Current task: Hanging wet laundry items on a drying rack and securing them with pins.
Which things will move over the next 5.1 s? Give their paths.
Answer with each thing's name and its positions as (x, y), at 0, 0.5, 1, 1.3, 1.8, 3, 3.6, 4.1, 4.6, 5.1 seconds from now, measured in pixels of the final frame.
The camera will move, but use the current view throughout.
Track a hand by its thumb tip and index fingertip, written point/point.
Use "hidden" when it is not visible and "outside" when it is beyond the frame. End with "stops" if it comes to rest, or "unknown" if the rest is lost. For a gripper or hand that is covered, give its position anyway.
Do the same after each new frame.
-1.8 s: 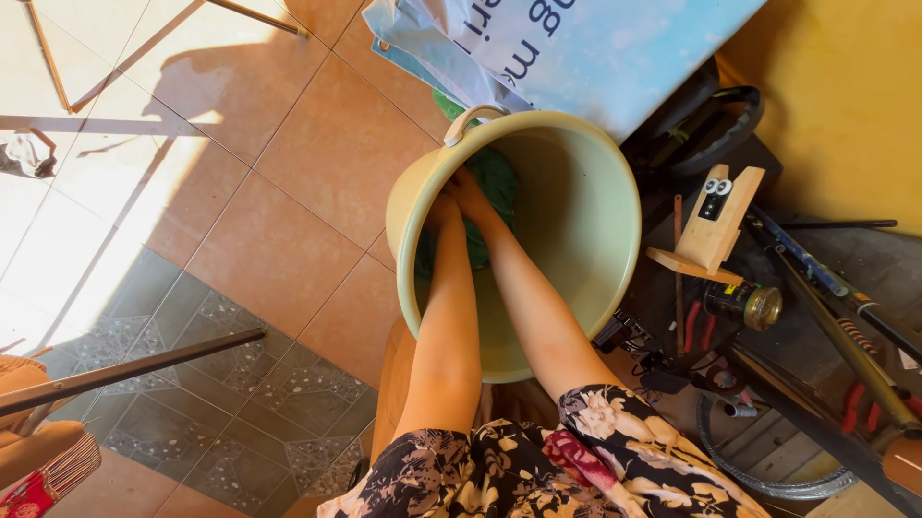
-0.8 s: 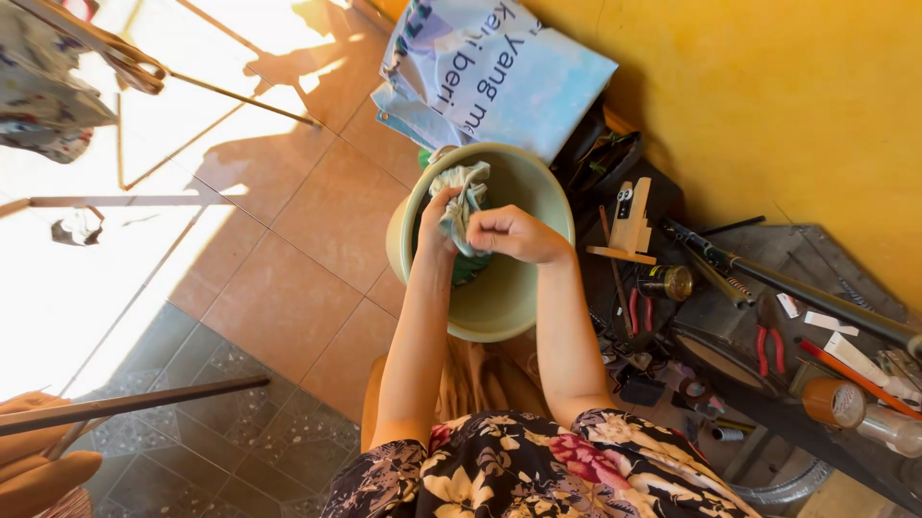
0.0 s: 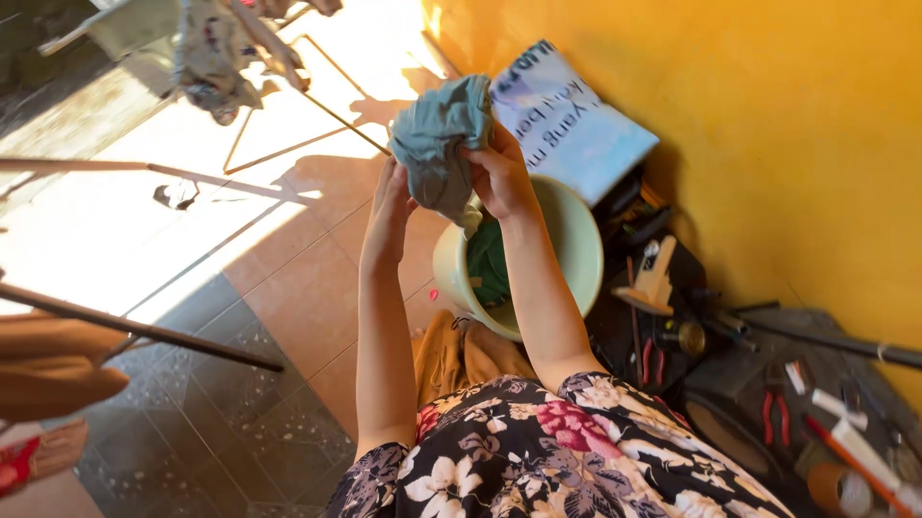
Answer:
teal garment: (439, 144) (250, 190) (125, 167) (136, 164) (114, 75) (115, 56) (102, 71) (81, 47) (107, 58) (70, 47)
left hand: (400, 166)/(407, 145) (187, 181)/(192, 163) (136, 164)/(158, 154) (68, 145)/(89, 137) (109, 51)/(90, 39) (57, 5)/(64, 2) (74, 30)/(83, 52) (66, 26)/(63, 31) (82, 11)/(85, 22) (37, 2)/outside
right hand: (468, 151)/(464, 114) (288, 169)/(278, 163) (121, 165)/(127, 139) (122, 117)/(118, 121) (92, 3)/(81, 13) (82, 6)/(80, 14) outside/(71, 12) outside outside (32, 20)/(54, 13)

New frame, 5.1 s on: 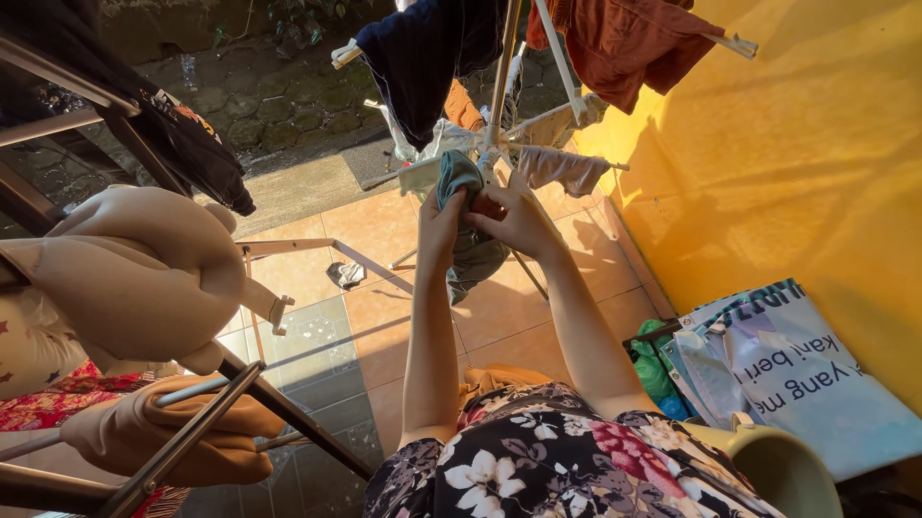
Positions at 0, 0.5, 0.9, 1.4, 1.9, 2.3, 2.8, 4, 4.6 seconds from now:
teal garment: (470, 230) (460, 224) (462, 217) (451, 209) (461, 217) (492, 207) (472, 235) (486, 238) (462, 250)
left hand: (459, 189)/(465, 182) (430, 190)/(441, 178) (433, 194)/(453, 184) (418, 187)/(438, 175) (424, 197)/(420, 195) (476, 200)/(465, 188) (422, 190)/(429, 190) (464, 212)/(459, 212) (467, 229)/(469, 190)
right hand: (469, 214)/(478, 206) (465, 234)/(471, 224) (470, 241)/(472, 219) (473, 247)/(463, 213) (488, 203)/(494, 204) (513, 171)/(503, 173) (501, 190)/(506, 195) (491, 192)/(493, 195) (470, 227)/(475, 214)

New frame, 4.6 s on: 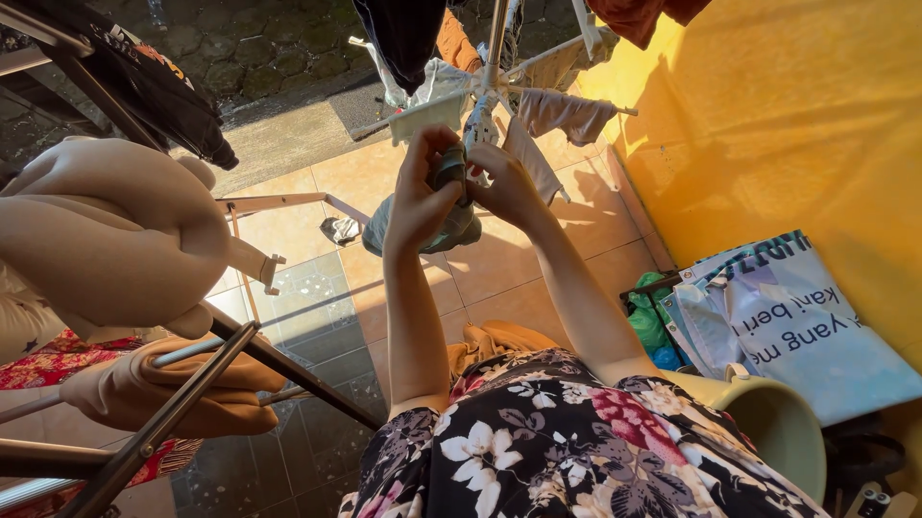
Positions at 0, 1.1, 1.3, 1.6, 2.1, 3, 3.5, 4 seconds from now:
teal garment: (449, 209) (464, 184) (446, 158) (433, 165) (438, 169) (478, 185) (480, 170) (455, 220)
left hand: (454, 185)/(454, 142) (456, 158)/(465, 179) (426, 144)/(444, 153) (419, 146)/(428, 136) (399, 146)/(408, 141) (473, 204)/(448, 167) (432, 169)/(422, 153) (448, 177)/(435, 142)
right hand: (458, 183)/(464, 168) (493, 152)/(497, 152) (473, 172)/(472, 170) (468, 196)/(461, 165) (483, 167)/(482, 156) (478, 129)/(482, 133) (527, 105)/(541, 108) (455, 197)/(465, 178)

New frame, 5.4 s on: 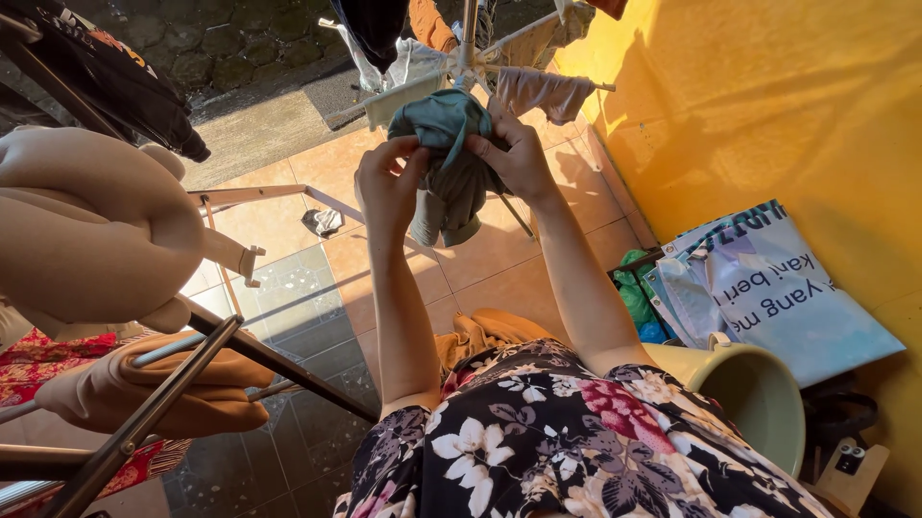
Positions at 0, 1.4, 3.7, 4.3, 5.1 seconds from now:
teal garment: (448, 161) (480, 162) outside outside outside
rotating spoke drying rack: (467, 46) (467, 46) (467, 46) (467, 46) (469, 23)
left hand: (425, 153)/(417, 143) (463, 189)/(429, 129) outside outside outside
right hand: (468, 140)/(470, 142) (483, 125)/(486, 118) outside (513, 15)/outside (548, 10)/outside

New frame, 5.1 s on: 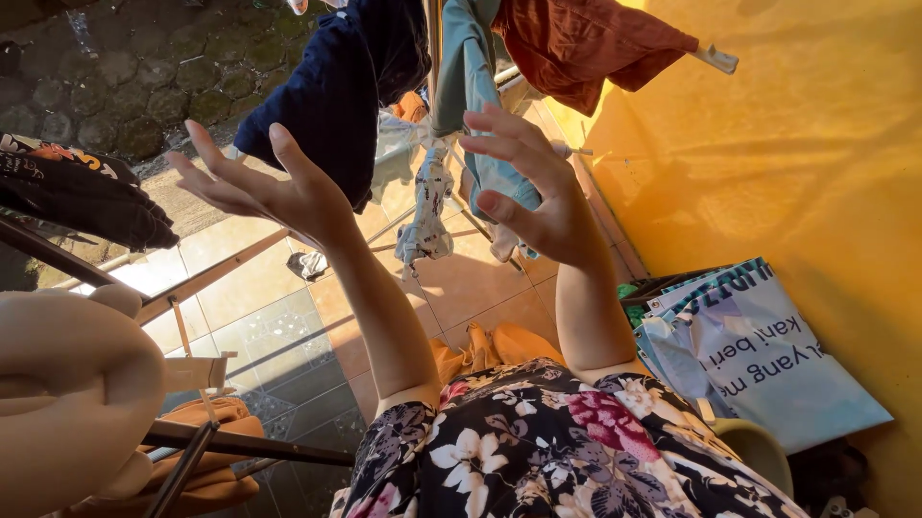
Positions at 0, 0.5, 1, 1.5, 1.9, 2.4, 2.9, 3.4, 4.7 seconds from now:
rotating spoke drying rack: (434, 94) (428, 121) stops
left hand: (271, 136)/(207, 125) (382, 204)/(368, 187) (530, 281)/(536, 248) (550, 315)/(551, 287) (579, 373)/(574, 344) (671, 457)/(668, 426) (735, 470)/(736, 462) (669, 423)/(668, 409) (685, 439)/(676, 420)
right hand: (480, 202)/(468, 147) (454, 261)/(451, 235) (573, 281)/(573, 265) (601, 321)/(601, 305) (625, 376)/(626, 363) (723, 477)/(727, 466) (782, 484)/(778, 477) (695, 434)/(694, 428) (750, 431)/(742, 429)

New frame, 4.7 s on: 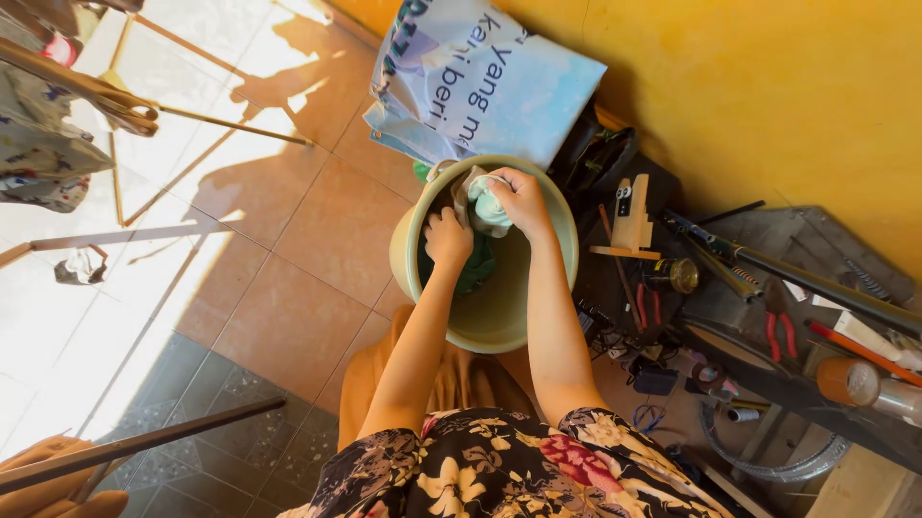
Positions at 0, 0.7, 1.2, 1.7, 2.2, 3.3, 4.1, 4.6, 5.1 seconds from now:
pale green undershirt: (487, 203) (218, 284) outside outside outside outside outside outside outside
left hand: (468, 225)/(452, 212) (146, 290)/(136, 300) outside outside outside outside outside unknown
right hand: (488, 179)/(483, 181) (235, 180)/(233, 177) outside outside outside outside outside unknown

